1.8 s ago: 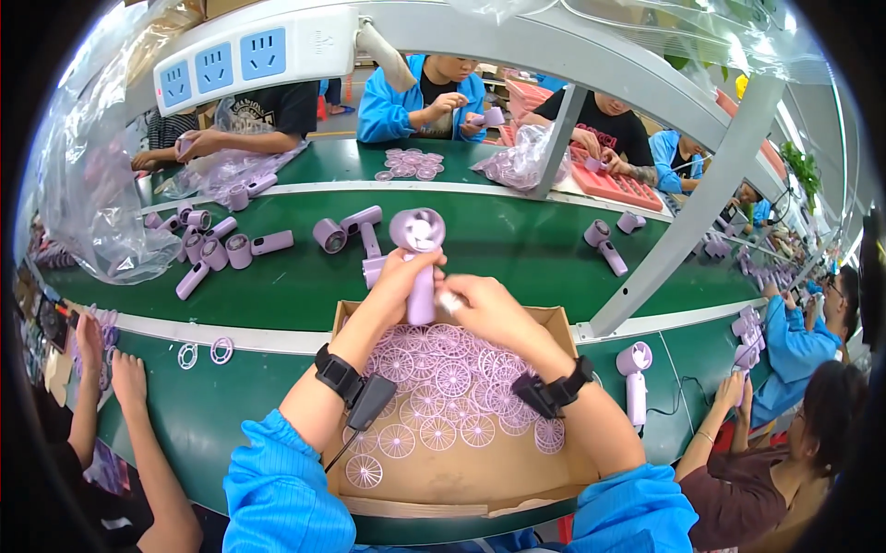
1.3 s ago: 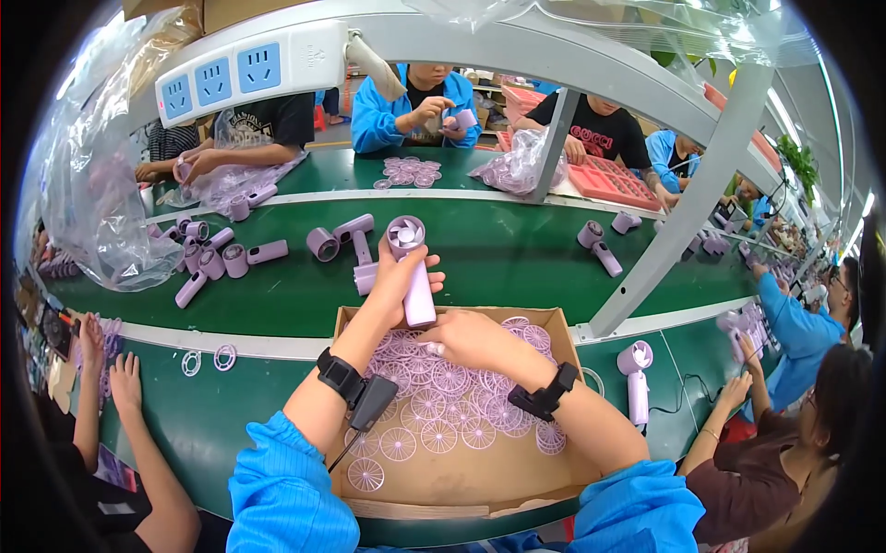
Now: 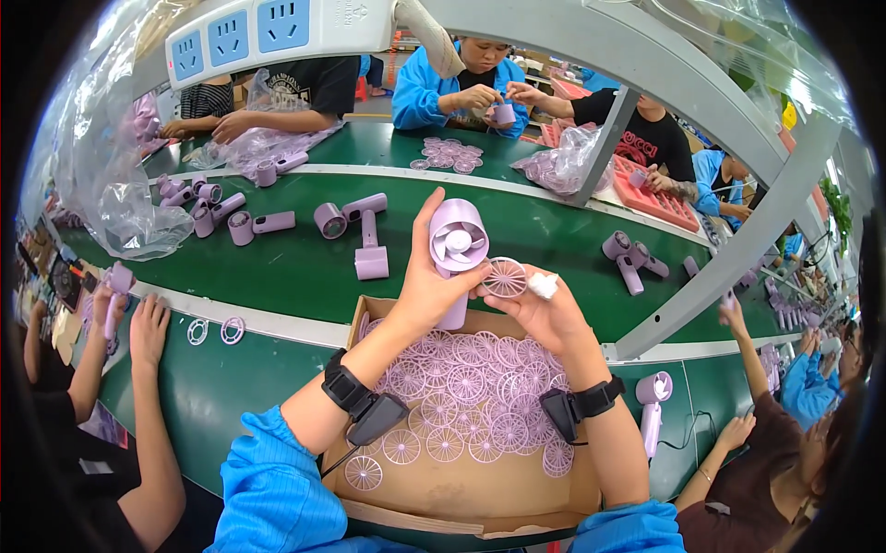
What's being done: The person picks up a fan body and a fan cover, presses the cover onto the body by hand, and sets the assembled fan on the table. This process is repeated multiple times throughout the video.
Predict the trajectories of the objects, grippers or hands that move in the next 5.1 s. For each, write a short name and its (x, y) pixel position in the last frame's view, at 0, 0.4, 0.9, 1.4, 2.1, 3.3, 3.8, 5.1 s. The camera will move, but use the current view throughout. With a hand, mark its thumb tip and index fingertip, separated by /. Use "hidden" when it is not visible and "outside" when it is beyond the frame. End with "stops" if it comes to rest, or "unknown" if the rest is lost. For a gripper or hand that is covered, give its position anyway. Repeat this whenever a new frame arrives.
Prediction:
lilac handheld fan body: (455, 257) (476, 287) (483, 292) (484, 296) (470, 265) (430, 248) stops
lilac handheld fan body: (623, 260) (623, 260) (623, 260) (623, 260) (623, 260) (461, 258) (462, 255) (494, 279)
round lilac spoked fan cover: (505, 278) (493, 260) (495, 263) (492, 259) (457, 226) hidden hidden hidden
round lilac spoked fan cover: hidden hidden hidden hidden hidden hidden (495, 281) (513, 257)
left hand: (488, 272)/(442, 193) (492, 287)/(464, 221) (492, 290)/(468, 222) (497, 299)/(482, 231) (468, 249)/(460, 227) (485, 264)/(431, 212) (478, 251)/(430, 205) (507, 292)/(481, 220)
right hand: (522, 275)/(497, 263) (495, 285)/(500, 252) (494, 293)/(497, 258) (499, 285)/(501, 250) (530, 230)/(518, 230) (447, 360)/(436, 343) (503, 298)/(496, 294) (506, 284)/(515, 252)

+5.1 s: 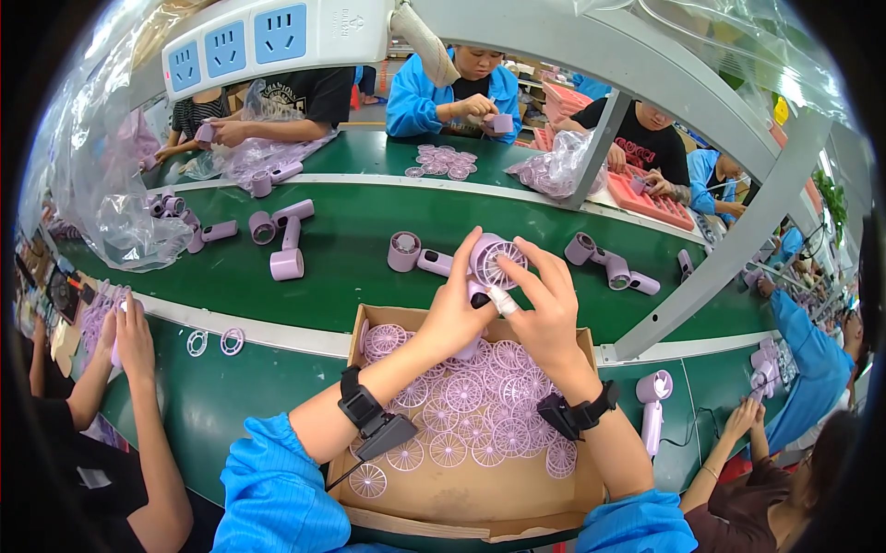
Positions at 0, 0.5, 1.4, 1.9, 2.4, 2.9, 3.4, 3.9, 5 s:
lilac handheld fan body: (480, 288) (475, 270) (488, 297) (489, 298) (491, 302) (492, 303) (455, 249) (409, 225) (409, 225)
lilac handheld fan body: (630, 276) (630, 276) (630, 276) (630, 276) (630, 276) (630, 276) (630, 276) (546, 249) (453, 280)
round lilac spoked fan cover: (503, 264) (526, 258) (518, 264) (513, 267) (506, 263) (514, 270) hidden hidden hidden
left hand: (498, 299)/(471, 228) (483, 261)/(486, 247) (511, 297)/(514, 304) (509, 297)/(485, 233) (511, 308)/(497, 241) (506, 277)/(507, 240) (472, 258)/(456, 233) (490, 263)/(496, 255) (461, 246)/(404, 221)
right hand: (497, 291)/(505, 259) (512, 284)/(525, 252) unknown

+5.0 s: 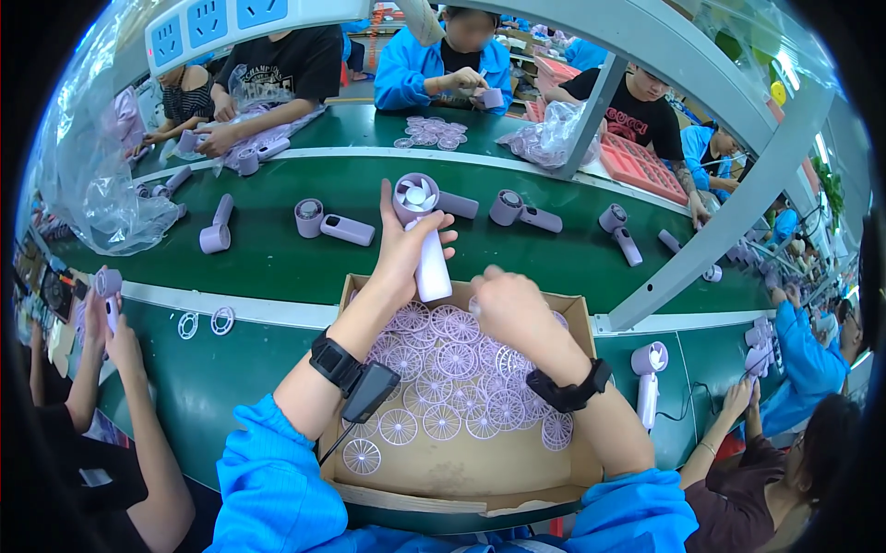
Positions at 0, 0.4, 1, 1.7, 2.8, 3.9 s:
lilac handheld fan body: (424, 235) (437, 231) (439, 228) (464, 260) (461, 269) (418, 225)
lilac handheld fan body: (619, 232) (619, 232) (619, 232) (619, 232) (619, 232) (580, 223)
left hand: (446, 213)/(389, 190) (478, 245)/(428, 171) (478, 242)/(427, 165) (482, 265)/(469, 198) (484, 256)/(474, 205) (459, 221)/(465, 215)
right hand: (493, 297)/(484, 286) (494, 245)/(486, 229) (511, 244)/(487, 235) (490, 263)/(495, 227) (497, 248)/(492, 216) (586, 246)/(594, 227)

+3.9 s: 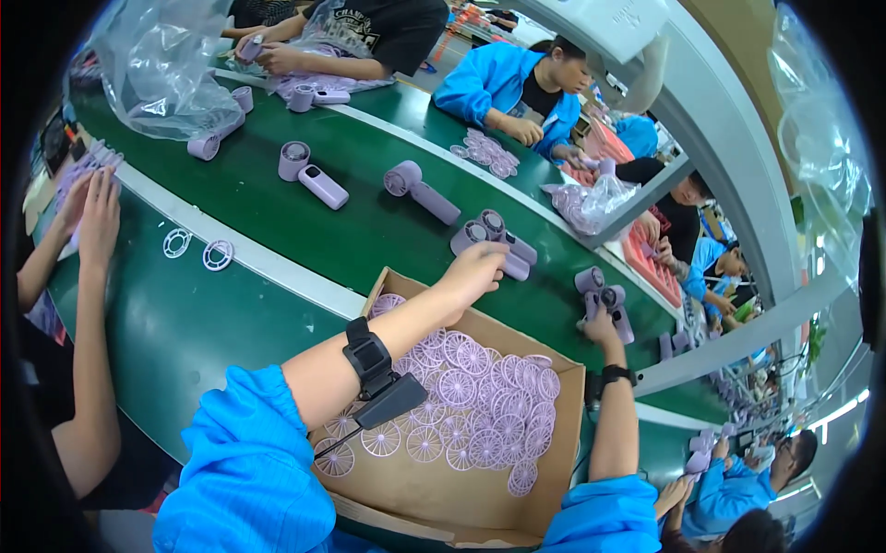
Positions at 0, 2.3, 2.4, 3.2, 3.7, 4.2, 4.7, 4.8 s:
lilac handheld fan body: (487, 250) (530, 243) stops
lilac handheld fan body: (591, 293) (540, 261) (540, 261) (525, 253) (534, 279) (535, 283) (533, 290) (533, 300)
round lilac spoked fan cover: hidden (515, 318) (514, 317) (526, 288) (549, 281) (553, 280) stops
left hand: (504, 255)/(506, 250) (529, 294)/(514, 215) (528, 296)/(515, 214) (524, 280)/(501, 210) (525, 300)/(534, 228) (519, 312)/(542, 243) (527, 317)/(545, 245) (537, 319)/(548, 249)
right hand: (585, 314)/(597, 299) (529, 301)/(526, 289) (529, 300)/(526, 288) (514, 311)/(535, 282) (535, 304)/(562, 274) (541, 304)/(565, 275) (549, 299)/(568, 271) (551, 295)/(571, 266)

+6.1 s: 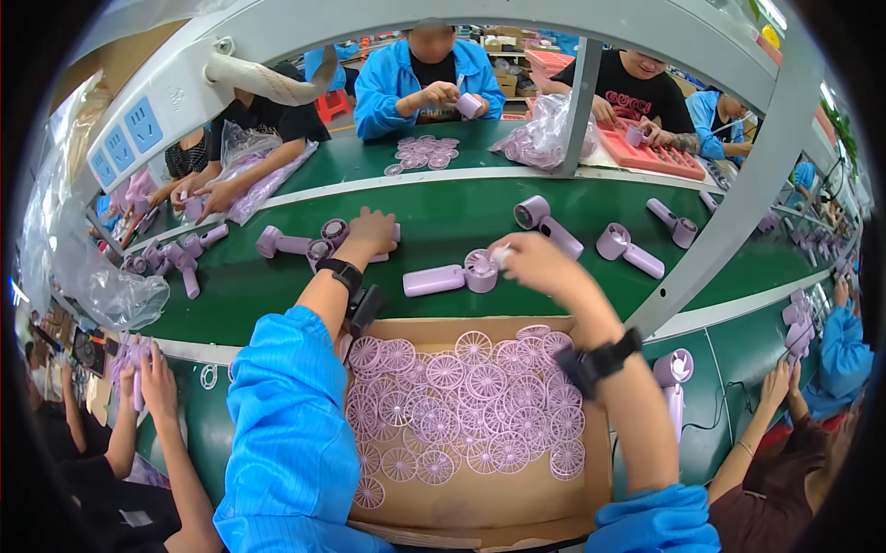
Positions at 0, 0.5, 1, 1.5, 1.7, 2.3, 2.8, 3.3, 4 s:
lilac handheld fan body: (357, 232) (357, 195) (322, 192) (374, 239) (404, 262) (400, 259) (405, 262) (410, 274) (407, 274)
lilac handheld fan body: (547, 225) (551, 228) (516, 197) (494, 257) (533, 249) (427, 200) stops
round lilac spoked fan cover: hidden hidden hidden hidden hidden hidden (438, 372) (486, 269) (469, 266)
left hand: (395, 242)/(391, 221) (365, 208)/(366, 189) (292, 196)/(299, 195) (408, 232)/(412, 226) (441, 257)/(442, 248) (443, 259)/(398, 232) (436, 255)/(393, 235) (463, 276)/(399, 211) (459, 274)/(401, 212)
right hand: (513, 261)/(503, 250) (573, 263)/(581, 246) (562, 221)/(553, 232) (526, 263)/(522, 256) (543, 251)/(544, 249) (469, 378)/(452, 359) (468, 360)/(455, 352) (484, 270)/(481, 252) (483, 279)/(475, 263)

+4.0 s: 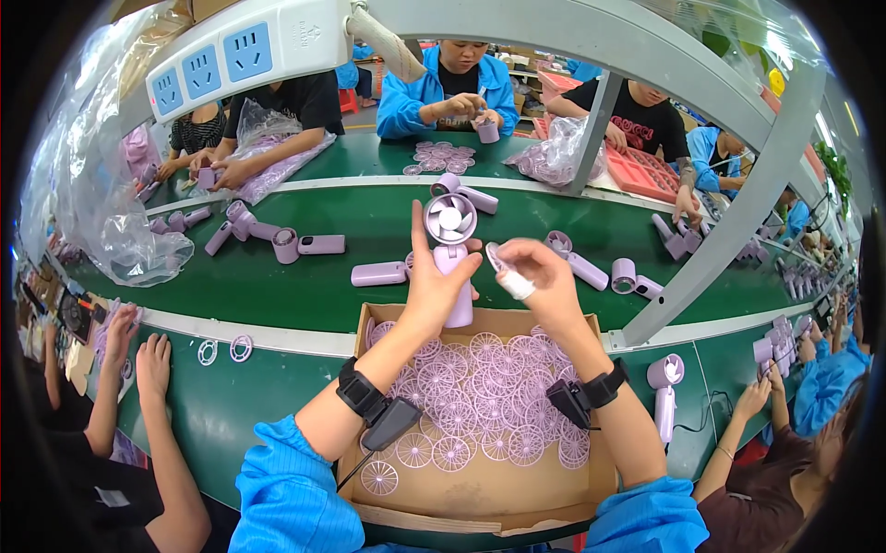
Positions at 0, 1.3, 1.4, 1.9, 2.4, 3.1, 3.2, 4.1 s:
lilac handheld fan body: (453, 256) (487, 286) (489, 288) (494, 295) (471, 287) (424, 245) stops
lilac handheld fan body: (574, 260) (574, 260) (574, 260) (574, 260) (574, 260) (498, 243) (449, 241) (456, 254)
left hand: (484, 266)/(430, 205) (498, 279)/(482, 226) (488, 266)/(484, 229) (499, 274)/(501, 237) (504, 285)/(494, 229) (480, 262)/(478, 264) (476, 255)/(484, 263) (493, 266)/(459, 223)
right hand: (508, 271)/(500, 257) (500, 266)/(501, 227) (502, 265)/(500, 230) (521, 255)/(510, 235) (508, 264)/(506, 223) (514, 268)/(514, 260) (487, 282)/(483, 270) (514, 253)/(515, 239)

